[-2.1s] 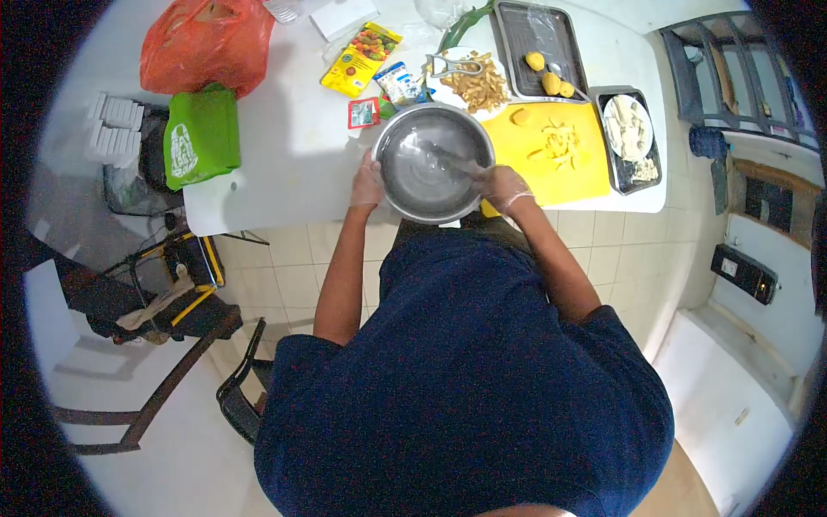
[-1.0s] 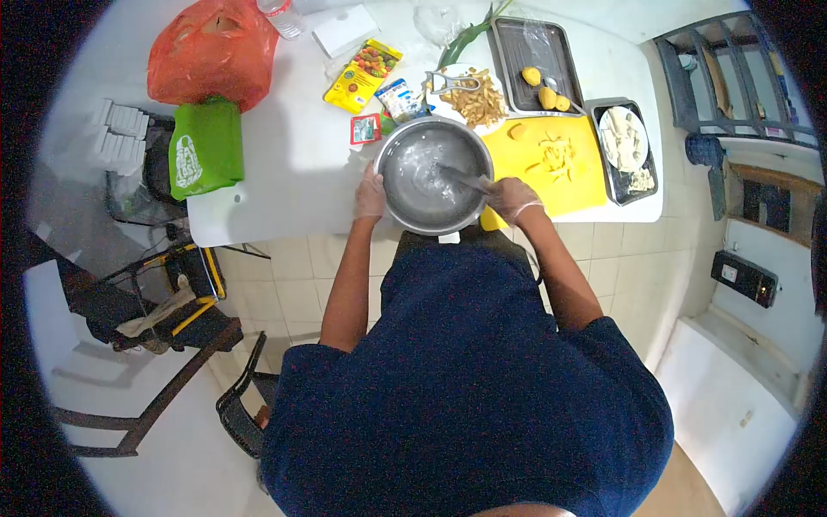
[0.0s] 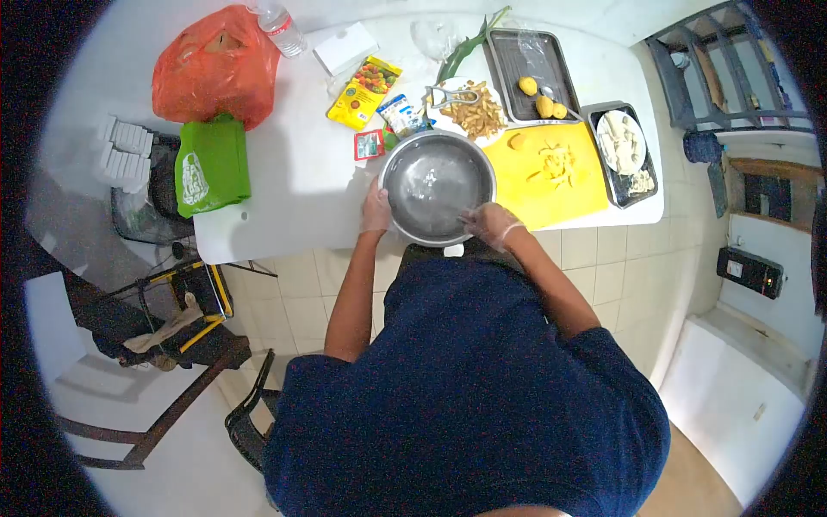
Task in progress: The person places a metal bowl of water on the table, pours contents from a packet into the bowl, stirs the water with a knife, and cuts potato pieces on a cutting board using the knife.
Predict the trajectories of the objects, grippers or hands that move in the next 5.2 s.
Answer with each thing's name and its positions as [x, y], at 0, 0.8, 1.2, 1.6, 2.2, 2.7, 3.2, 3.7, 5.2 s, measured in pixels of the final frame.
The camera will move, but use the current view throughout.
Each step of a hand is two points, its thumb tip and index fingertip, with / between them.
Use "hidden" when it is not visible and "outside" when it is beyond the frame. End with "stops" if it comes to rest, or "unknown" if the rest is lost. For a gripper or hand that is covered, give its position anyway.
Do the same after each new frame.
kitchen knife: [459, 215] [463, 220] [468, 193] [479, 203] [475, 207] [462, 202] [472, 201] [474, 199] [460, 205]
left hand: [384, 188]/[380, 174] [389, 207]/[372, 192] [392, 213]/[375, 201] stops
right hand: [469, 227]/[475, 224] [480, 224]/[473, 217] [479, 207]/[475, 201] [498, 211]/[508, 209] [493, 213]/[494, 210] [472, 209]/[471, 204] [488, 207]/[497, 204] [490, 205]/[500, 201] [474, 213]/[475, 207]

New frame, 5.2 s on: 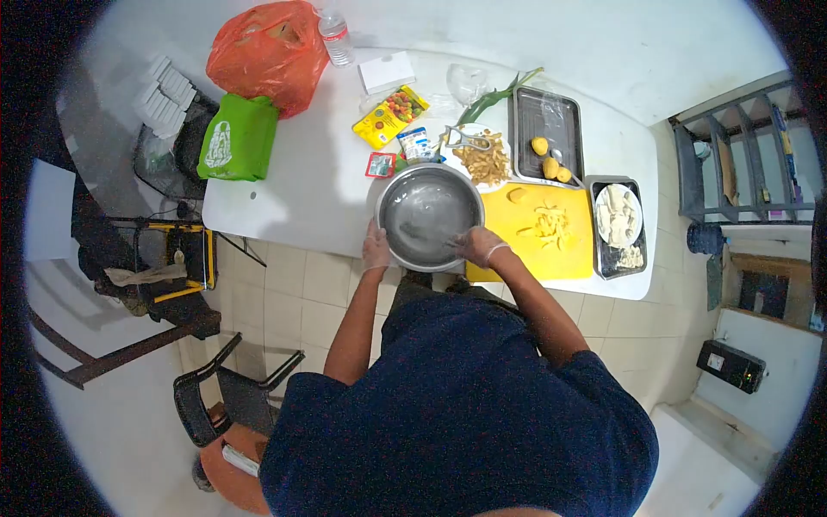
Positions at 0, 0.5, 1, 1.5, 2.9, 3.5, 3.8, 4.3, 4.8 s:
kitchen knife: [447, 239] [447, 233] [454, 223] [458, 222] [457, 219] [455, 220] [470, 221] [477, 214] [472, 222]
right hand: [458, 250]/[461, 245] [458, 242]/[461, 239] [462, 238]/[466, 234] [473, 238]/[481, 237] [461, 230]/[465, 230] [467, 231]/[474, 232] [481, 233]/[486, 233] [492, 231]/[494, 232] [491, 235]/[496, 237]

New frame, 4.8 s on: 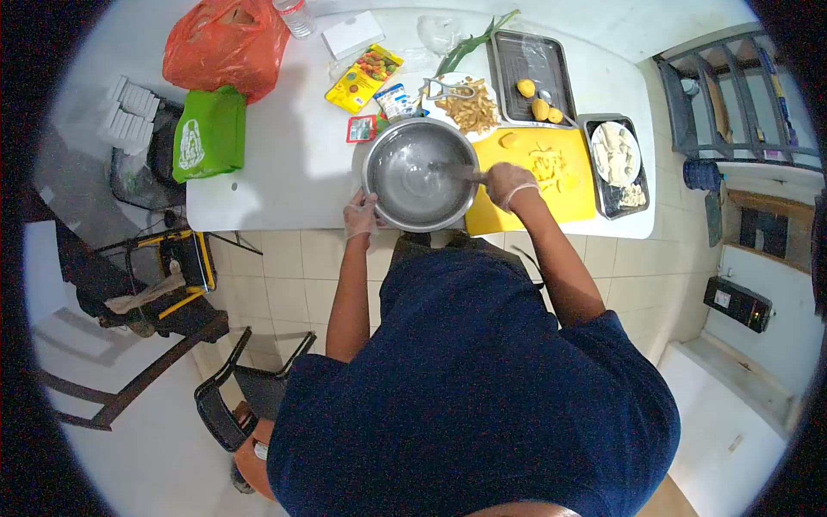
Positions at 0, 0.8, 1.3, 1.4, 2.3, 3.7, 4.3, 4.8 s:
kitchen knife: [467, 173] [453, 182] [454, 167] [450, 181] [470, 193] [472, 197] [471, 192] [478, 189]
right hand: [488, 185]/[494, 187] [467, 186]/[470, 186] [473, 180]/[476, 179] [463, 192]/[465, 188] [493, 202]/[497, 205] [500, 212]/[496, 206] [500, 221]/[497, 204] [502, 215]/[508, 212]

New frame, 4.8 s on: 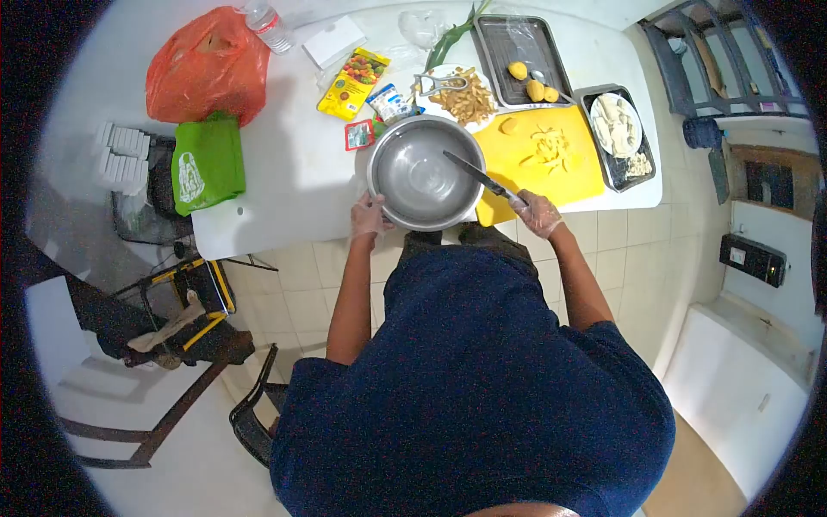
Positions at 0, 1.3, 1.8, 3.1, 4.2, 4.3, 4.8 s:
kitchen knife: [486, 180] [567, 168] [552, 162] [545, 174] [551, 173] [554, 173] [546, 172]
left hand: [382, 195]/[378, 190] [532, 162]/[527, 159] [528, 163]/[523, 167] [535, 161]/[530, 164] [525, 164]/[521, 168] [527, 164]/[524, 168] [530, 161]/[528, 164]
right hand: [513, 203]/[519, 199] [589, 195]/[593, 200] [570, 190]/[573, 189] [560, 199]/[562, 201] [569, 197]/[571, 199] [571, 197]/[572, 199] [560, 197]/[563, 199]

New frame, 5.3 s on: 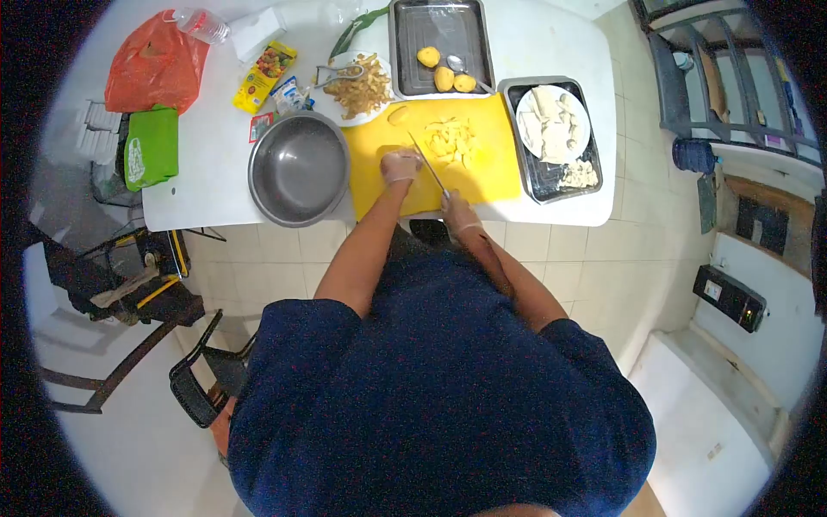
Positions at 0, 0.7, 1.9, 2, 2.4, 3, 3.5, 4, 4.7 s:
kitchen knife: [430, 168] [436, 179] [434, 170] [434, 171] [433, 170] [431, 173] [441, 181] [448, 171] [453, 171]
left hand: [418, 159]/[414, 163] [423, 157]/[417, 157] [413, 157]/[412, 159] [412, 155]/[411, 157] [411, 156]/[411, 159] [411, 156]/[408, 159] [413, 156]/[412, 158] [411, 152]/[413, 158] [409, 126]/[399, 110]
right hand: [441, 199]/[450, 200] [449, 211]/[458, 211] [449, 198]/[460, 202] [449, 198]/[460, 202] [447, 196]/[458, 200] [443, 203]/[454, 202] [456, 210]/[469, 210] [457, 203]/[468, 201] [466, 201]/[472, 194]

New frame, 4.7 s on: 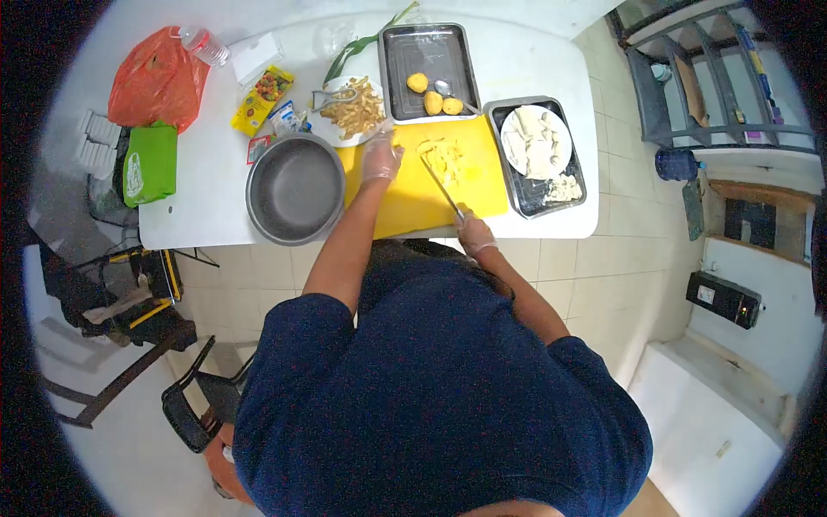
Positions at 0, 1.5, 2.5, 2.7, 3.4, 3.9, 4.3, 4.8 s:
kitchen knife: [443, 190] [441, 177] [417, 180] [420, 175] [441, 174] [437, 176] [417, 180] [417, 178]
peeled potato chunk: [388, 134] [408, 148] [394, 166] [395, 164] [394, 136] [397, 151] [390, 160] [388, 155]
left hand: [400, 148]/[391, 133] [423, 172]/[416, 159] [403, 180]/[397, 172] [401, 172]/[396, 170] [403, 141]/[386, 131] [404, 161]/[401, 153] [399, 175]/[394, 165] [399, 173]/[396, 168]
right hand: [456, 217]/[462, 211] [452, 207]/[460, 207] [434, 209]/[443, 208] [437, 207]/[445, 207] [454, 206]/[459, 199] [450, 207]/[457, 209] [435, 210]/[444, 212] [437, 207]/[446, 214]

